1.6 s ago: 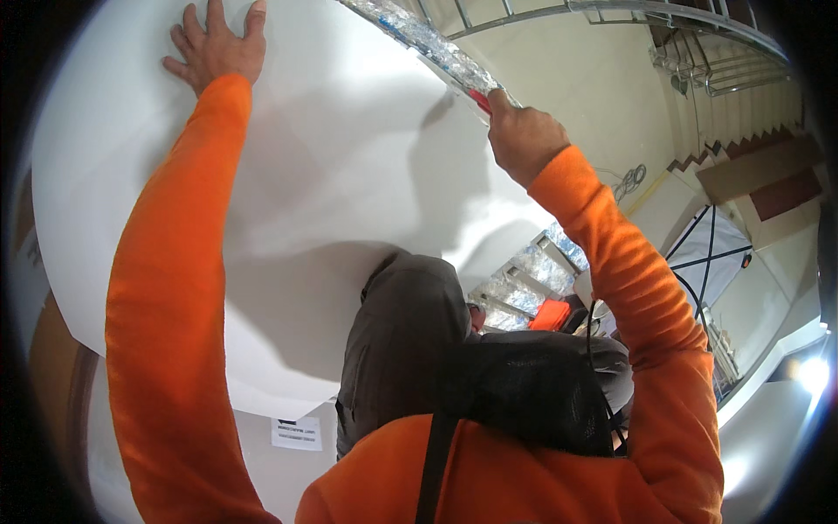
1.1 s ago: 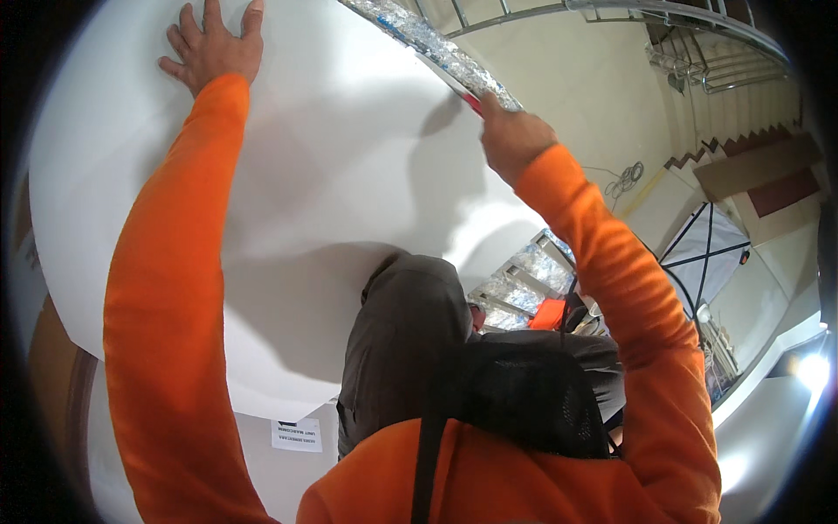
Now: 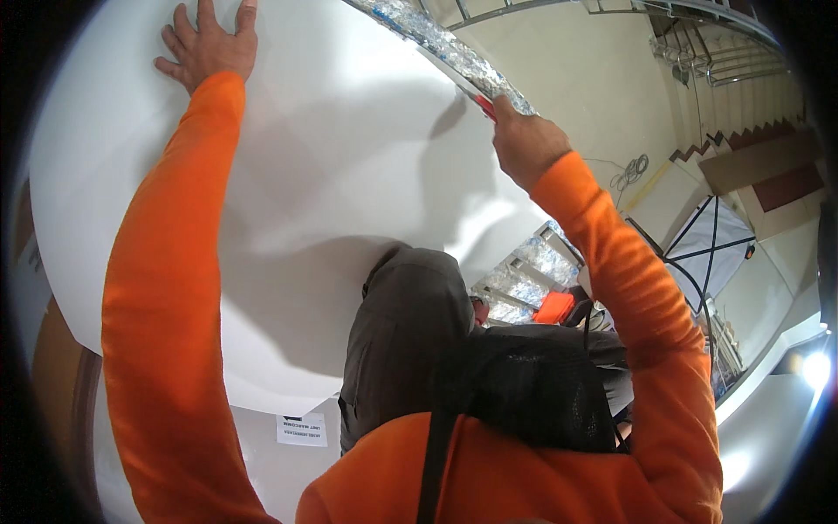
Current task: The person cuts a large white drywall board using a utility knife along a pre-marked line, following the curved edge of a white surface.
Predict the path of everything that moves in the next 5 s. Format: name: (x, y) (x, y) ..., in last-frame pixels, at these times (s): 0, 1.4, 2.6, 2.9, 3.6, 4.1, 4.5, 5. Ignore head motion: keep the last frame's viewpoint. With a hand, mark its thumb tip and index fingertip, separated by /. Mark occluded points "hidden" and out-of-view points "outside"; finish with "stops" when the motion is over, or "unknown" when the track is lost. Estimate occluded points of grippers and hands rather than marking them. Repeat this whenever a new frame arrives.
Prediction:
red utility knife: (486, 106) (508, 141) (534, 169) (558, 185) (513, 128) (508, 133) (505, 134) (516, 141)
right hand: (500, 127)/(504, 114) (524, 162)/(525, 150) (551, 194)/(551, 179) (566, 207)/(571, 195) (526, 152)/(523, 136) (527, 157)/(526, 143) (526, 158)/(524, 144) (531, 170)/(533, 157)

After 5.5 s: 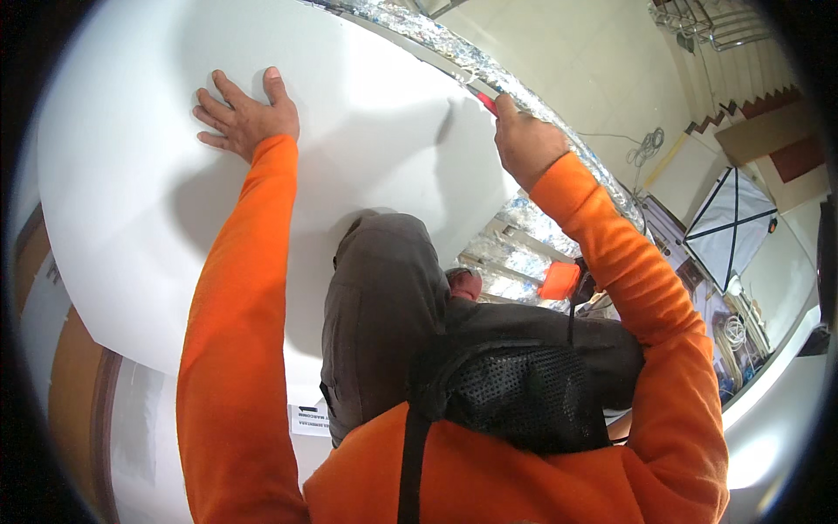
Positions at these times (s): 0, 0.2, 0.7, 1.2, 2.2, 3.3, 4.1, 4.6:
red utility knife: (487, 102) (474, 93) (487, 96) (491, 98) (511, 120) (523, 134) (459, 63) (457, 62)
right hand: (504, 126)/(507, 115) (498, 116)/(496, 104) (504, 120)/(505, 109) (511, 124)/(509, 111) (526, 140)/(526, 127) (535, 151)/(535, 140) (481, 76)/(478, 66) (459, 82)/(470, 78)

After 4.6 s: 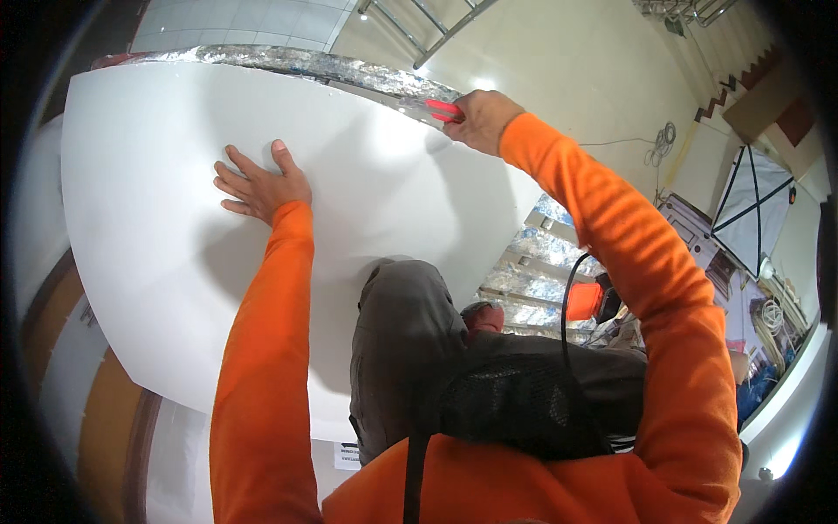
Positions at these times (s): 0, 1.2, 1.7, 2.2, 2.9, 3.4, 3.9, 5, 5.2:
red utility knife: (443, 109) (341, 65) (339, 35) (316, 55) (317, 72) (338, 65) (420, 98) (453, 133) (447, 129)
right hand: (447, 128)/(458, 121) (350, 87)/(353, 89) (333, 53)/(348, 44) (326, 60)/(340, 60) (330, 74)/(348, 70) (355, 75)/(366, 74) (441, 103)/(440, 102) (477, 144)/(471, 133) (477, 144)/(469, 131)

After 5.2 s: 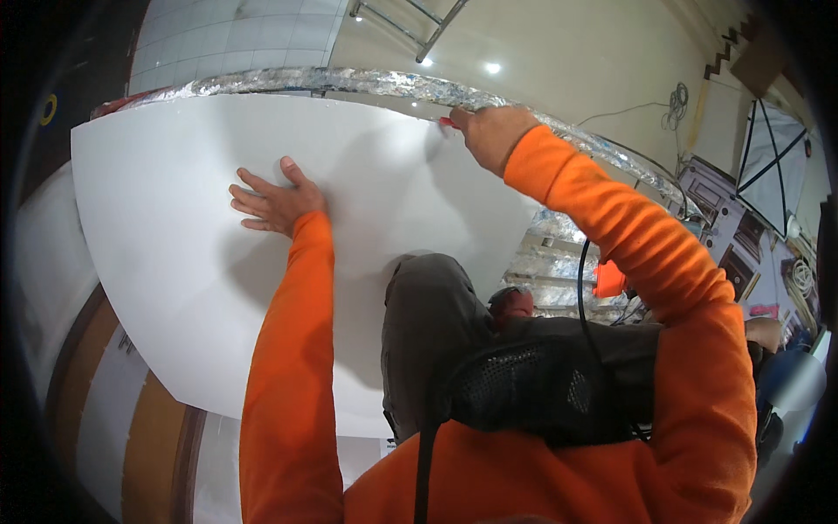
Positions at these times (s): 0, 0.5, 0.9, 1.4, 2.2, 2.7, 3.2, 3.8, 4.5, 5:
red utility knife: (448, 122) (468, 133) (483, 134) (471, 130) (484, 137) (478, 135) (457, 99) (437, 100) (462, 91) (494, 139)
right hand: (480, 132)/(471, 120) (497, 147)/(479, 128) (506, 153)/(488, 132) (503, 147)/(485, 127) (512, 153)/(492, 132) (507, 154)/(490, 134) (465, 122)/(475, 118) (441, 112)/(453, 111) (475, 108)/(479, 99) (513, 151)/(512, 140)

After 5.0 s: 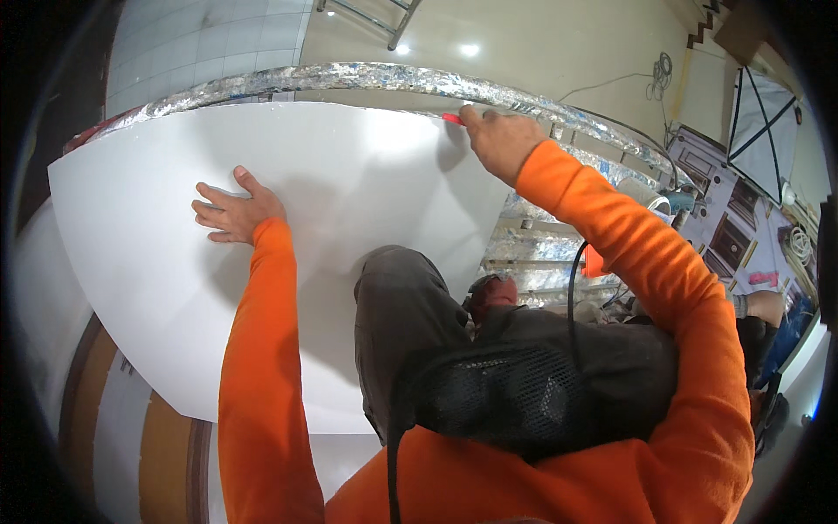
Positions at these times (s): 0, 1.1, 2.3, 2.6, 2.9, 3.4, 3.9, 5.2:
red utility knife: (453, 119) (442, 118) (471, 126) (478, 127) (472, 123) (491, 130) (549, 142) (500, 132)
right hand: (475, 130)/(474, 119) (472, 129)/(464, 118) (491, 134)/(486, 123) (499, 139)/(492, 127) (500, 138)/(495, 125) (511, 143)/(506, 131) (559, 154)/(554, 141) (514, 140)/(514, 131)

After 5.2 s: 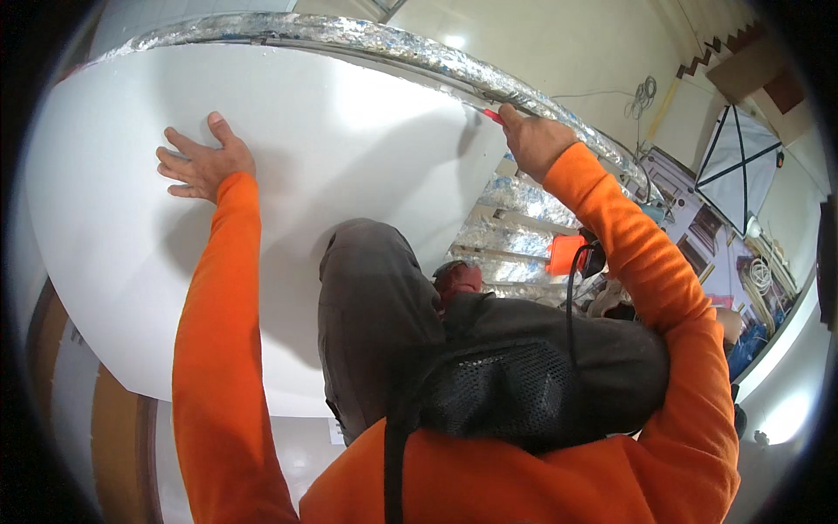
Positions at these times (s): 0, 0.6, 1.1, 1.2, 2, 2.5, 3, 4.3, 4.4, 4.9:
red utility knife: (494, 115) (486, 108) (488, 108) (511, 120) (492, 112) (481, 103) (492, 112) (518, 119) (499, 105) (506, 113)
right hand: (506, 125)/(508, 116) (502, 125)/(505, 114) (505, 124)/(509, 113) (520, 131)/(521, 120) (506, 126)/(508, 114) (494, 117)/(498, 105) (502, 124)/(502, 110) (525, 130)/(528, 123) (512, 123)/(514, 114) (516, 127)/(518, 116)

